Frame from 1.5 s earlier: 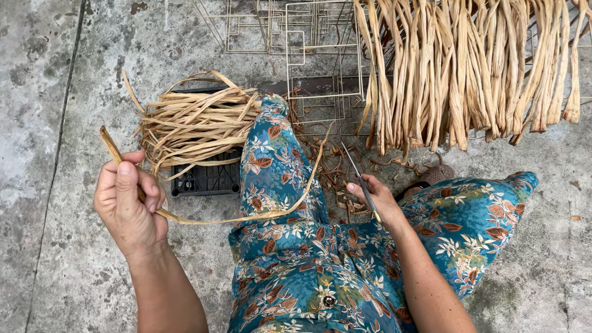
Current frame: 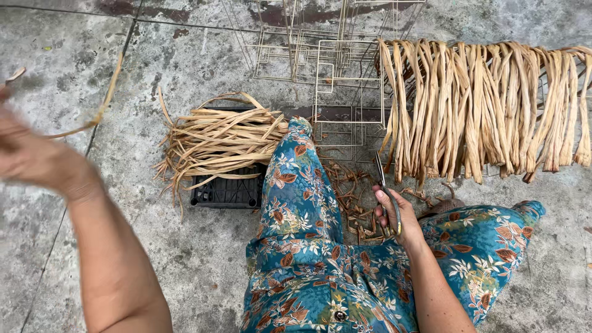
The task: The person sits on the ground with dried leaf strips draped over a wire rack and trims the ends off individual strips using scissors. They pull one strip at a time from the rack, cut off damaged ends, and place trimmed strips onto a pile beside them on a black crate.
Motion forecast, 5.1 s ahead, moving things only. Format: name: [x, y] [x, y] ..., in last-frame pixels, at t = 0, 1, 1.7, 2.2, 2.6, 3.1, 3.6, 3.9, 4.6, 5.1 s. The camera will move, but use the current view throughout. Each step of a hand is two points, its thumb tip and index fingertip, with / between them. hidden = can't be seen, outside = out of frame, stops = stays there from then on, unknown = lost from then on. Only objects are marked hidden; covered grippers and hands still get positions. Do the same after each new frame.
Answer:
metal scissors: [385, 191] [417, 188] [413, 187] [400, 195] [400, 202] [397, 205] [388, 210] [382, 201] [373, 196] [381, 169]
dried leaf strip: hidden [383, 61] [347, 72] [357, 98] [343, 109] [343, 105] [339, 106] [338, 107] [290, 185] [288, 185]
left hand: [65, 92]/[65, 88] [390, 153]/[381, 148] [331, 112]/[334, 111] [331, 149]/[336, 144] [359, 174]/[366, 174] [387, 181]/[390, 166] [371, 182]/[374, 170] [339, 178]/[343, 171] [240, 197]/[245, 196] [232, 201]/[238, 200]
right hand: [377, 193]/[373, 190] [408, 185]/[404, 180] [405, 186]/[401, 180] [383, 203]/[400, 180] [377, 215]/[398, 186] [376, 213]/[396, 186] [369, 221]/[388, 191] [366, 221]/[380, 194] [361, 195]/[368, 191] [375, 162]/[370, 165]

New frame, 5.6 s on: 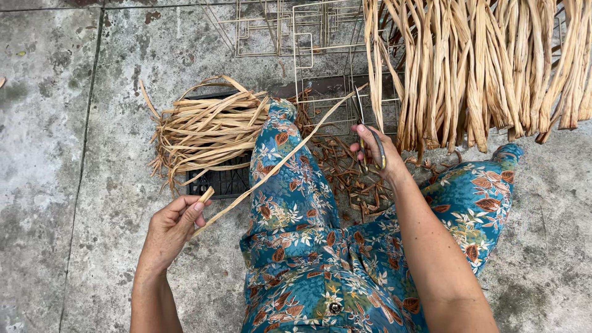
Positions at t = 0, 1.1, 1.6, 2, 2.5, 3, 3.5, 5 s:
metal scissors: [364, 130] [390, 140] [450, 148] [454, 170] [412, 195] [393, 178] [394, 155] [405, 218]
dried leaf strip: hidden [351, 156] [351, 156] hidden hidden hidden [374, 211] [358, 187]
left hand: [200, 206]/[208, 203] [34, 97]/[28, 88] [342, 164]/[338, 154] [337, 179]/[337, 176] [317, 197]/[321, 179] [340, 195]/[336, 194] [350, 210]/[360, 208] [358, 192]/[364, 181]
right hand: [359, 126]/[353, 130] [379, 149]/[377, 141] [443, 150]/[438, 141] [443, 173]/[441, 163] [398, 197]/[399, 187] [377, 184]/[388, 170] [380, 156]/[395, 139] [381, 237]/[400, 192]

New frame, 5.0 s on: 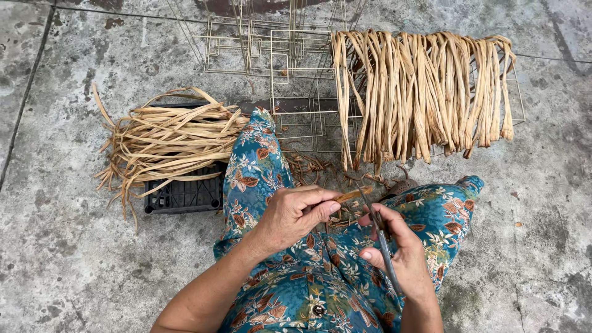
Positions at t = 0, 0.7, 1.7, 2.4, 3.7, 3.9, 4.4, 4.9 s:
metal scissors: [379, 233] [382, 217] [431, 308] [394, 188] [421, 183] [414, 181] [402, 181] [399, 182]
dried leaf strip: [342, 198] [342, 205] [328, 258] [300, 269] hidden hidden hidden hidden
dried leaf strip: hidden hidden hidden hidden [339, 87] [339, 87] [339, 87] [324, 88]
left hand: [336, 206]/[341, 195] [335, 210]/[339, 200] [295, 157]/[312, 155] [309, 206]/[317, 209] [35, 143]/[41, 147] [109, 122]/[97, 117] [349, 139]/[332, 139] [322, 139]/[323, 141]
right hand: [358, 254]/[372, 208] [354, 237]/[367, 207] [429, 332]/[398, 319] [383, 201]/[383, 175] [419, 186]/[406, 180] [411, 186]/[400, 179] [392, 185]/[386, 181] [390, 185]/[383, 179]

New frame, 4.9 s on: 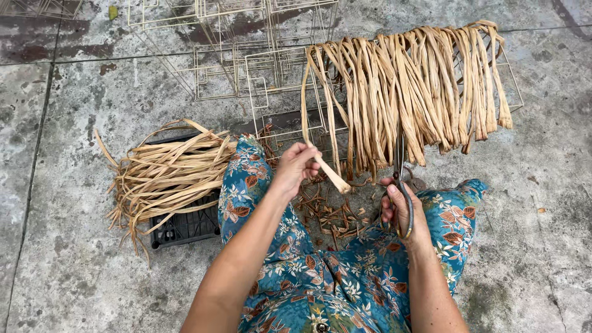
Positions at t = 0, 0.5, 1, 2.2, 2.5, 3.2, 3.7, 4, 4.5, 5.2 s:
metal scissors: [400, 183] [390, 186] [416, 214] [377, 253] [373, 246] [353, 218] [338, 195] [321, 182] [302, 174] [389, 179]
dried leaf strip: [304, 102] [214, 166] [275, 198] [247, 198] [241, 200] [223, 216] [229, 216] [225, 233] [226, 240] [18, 259]
left hand: [315, 150]/[316, 152] [254, 189]/[258, 183] [320, 220]/[328, 220] [336, 223]/[337, 209] [331, 223]/[330, 212] [249, 231]/[224, 210] [238, 222]/[236, 225] [234, 245]/[231, 247] [232, 257]/[228, 260] outside
right hand: [390, 187]/[383, 182] [370, 196]/[374, 180] [368, 228]/[396, 199] [357, 277]/[371, 227] [357, 273]/[361, 234] [342, 231]/[343, 213] [327, 205]/[331, 196] [313, 186]/[314, 186] [295, 173]/[300, 180] [380, 185]/[375, 184]

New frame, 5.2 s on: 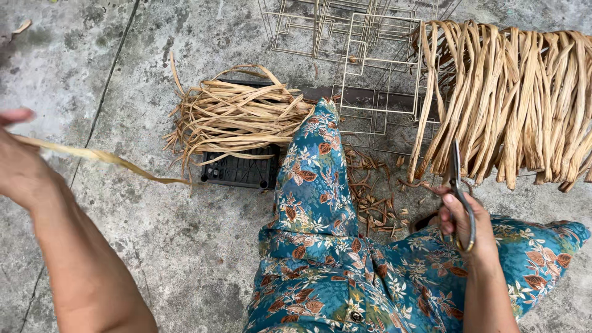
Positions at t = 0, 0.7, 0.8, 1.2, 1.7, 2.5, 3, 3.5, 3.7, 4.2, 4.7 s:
metal scissors: [457, 192] [458, 198] [457, 196] [457, 189] [446, 187] [438, 226] [428, 239] [435, 239] [433, 243] [435, 239] [431, 243]
wide dried leaf strip: [428, 97] [428, 97] [428, 97] [418, 83] [296, 30] [353, 178] [353, 186] [323, 244] [318, 245] [362, 262] [353, 269]
left hand: [12, 109]/outside [375, 156]/[380, 145] [396, 172]/[407, 155] [395, 163]/[409, 148] [239, 121]/[223, 99] [390, 189]/[397, 179] [410, 208]/[416, 192] [433, 225]/[428, 213] [431, 218]/[420, 207] [422, 211]/[425, 218] [416, 202]/[419, 185]
right hand: [445, 196]/[438, 193] [452, 198]/[440, 193] [451, 196]/[440, 192] [446, 192]/[438, 186] [435, 188]/[428, 183] [413, 238]/[425, 204] [397, 250]/[415, 216] [408, 259]/[423, 216] [408, 261]/[424, 212] [407, 259]/[414, 222] [403, 252]/[418, 209]

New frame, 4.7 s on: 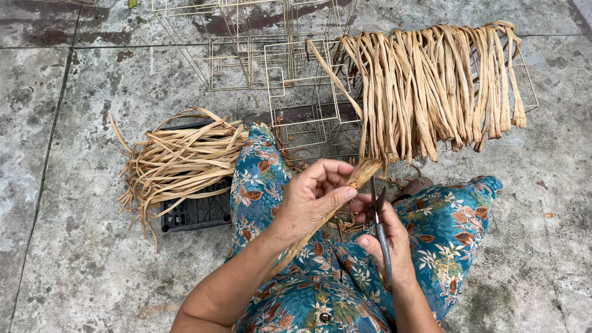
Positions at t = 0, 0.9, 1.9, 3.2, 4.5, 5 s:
metal scissors: [378, 225] [371, 218] [483, 215] [379, 194] [412, 191] [402, 192]
wide dried leaf strip: [285, 259] [294, 273] [344, 217] [279, 268] hidden hidden
left hand: [350, 191]/[350, 176] [361, 201]/[355, 196] [339, 210]/[355, 214] [313, 232]/[319, 227] [105, 158]/[106, 160] [358, 160]/[350, 147]
right hand: [356, 239]/[362, 199] [352, 241]/[357, 216] [450, 230]/[457, 206] [380, 213]/[367, 189] [416, 193]/[400, 187] [400, 192]/[388, 187]

